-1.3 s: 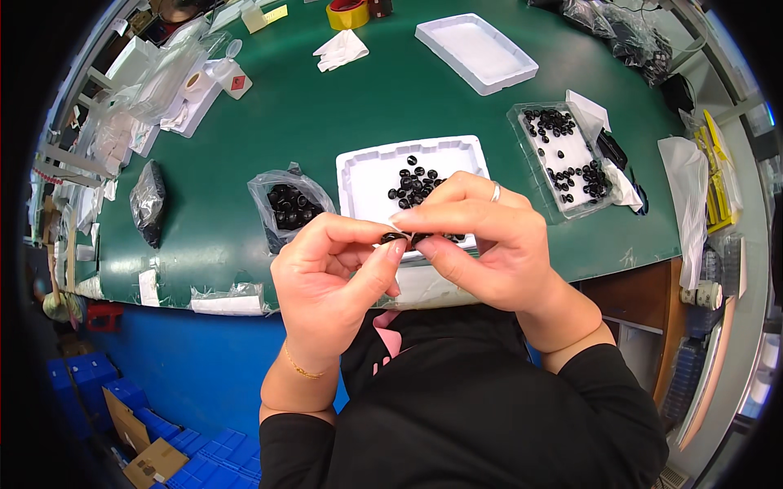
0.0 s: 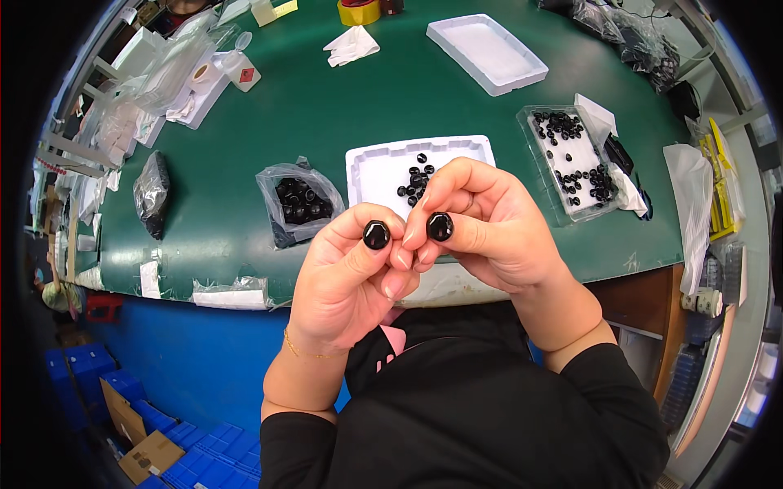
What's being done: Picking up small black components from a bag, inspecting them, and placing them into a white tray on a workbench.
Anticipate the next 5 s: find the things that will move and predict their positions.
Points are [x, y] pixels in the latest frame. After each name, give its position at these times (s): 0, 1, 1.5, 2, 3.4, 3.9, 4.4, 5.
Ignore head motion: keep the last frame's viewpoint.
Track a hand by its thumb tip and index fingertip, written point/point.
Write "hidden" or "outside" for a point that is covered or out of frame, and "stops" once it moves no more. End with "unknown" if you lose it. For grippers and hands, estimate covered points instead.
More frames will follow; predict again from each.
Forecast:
glossy black round cap: hidden hidden [398, 180] hidden [337, 224] hidden hidden hidden
glossy black round cap: hidden hidden [438, 173] [432, 228] [380, 204] hidden hidden hidden
left hand: [370, 229]/[392, 226] [378, 176]/[383, 167] [404, 186]/[411, 178] [390, 244]/[400, 209] [335, 219]/[348, 213] [328, 177]/[330, 166] [400, 194]/[397, 187] [395, 192]/[401, 180]
right hand: [441, 219]/[433, 198] [450, 161]/[445, 155] [443, 174]/[441, 169] [436, 232]/[430, 199] [385, 202]/[376, 186] [397, 174]/[389, 168] [437, 178]/[435, 175] [439, 200]/[436, 178]

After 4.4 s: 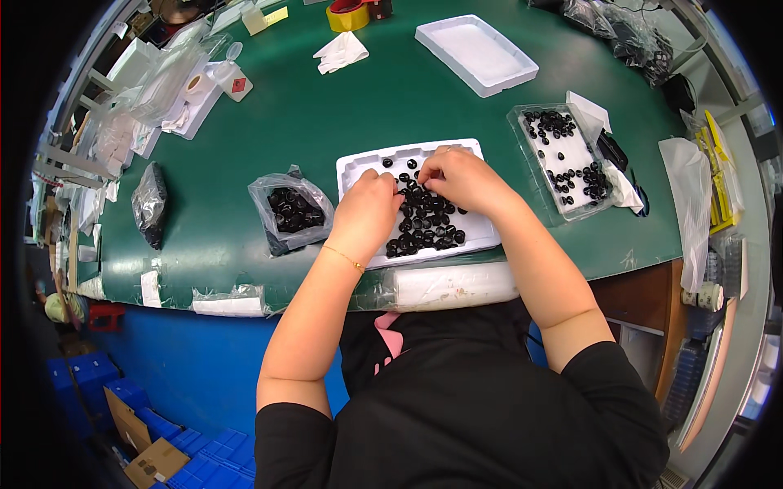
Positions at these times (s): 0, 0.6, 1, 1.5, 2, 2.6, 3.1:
glossy black round cap: hidden hidden [393, 249] [393, 250] [372, 243] hidden hidden
glossy black round cap: hidden [427, 199] [425, 239] [432, 241] [432, 236] hidden hidden
left hand: [395, 199]/[391, 192] [389, 198]/[394, 185] [396, 257]/[374, 204] [390, 257]/[382, 236] [365, 240]/[389, 240] [262, 209]/[258, 195] [391, 177]/[394, 168]
right hand: [431, 182]/[428, 178] [431, 204]/[428, 182] [429, 251]/[429, 211] [435, 244]/[429, 198] [434, 233]/[416, 194] [315, 206]/[296, 200] [439, 176]/[433, 175]

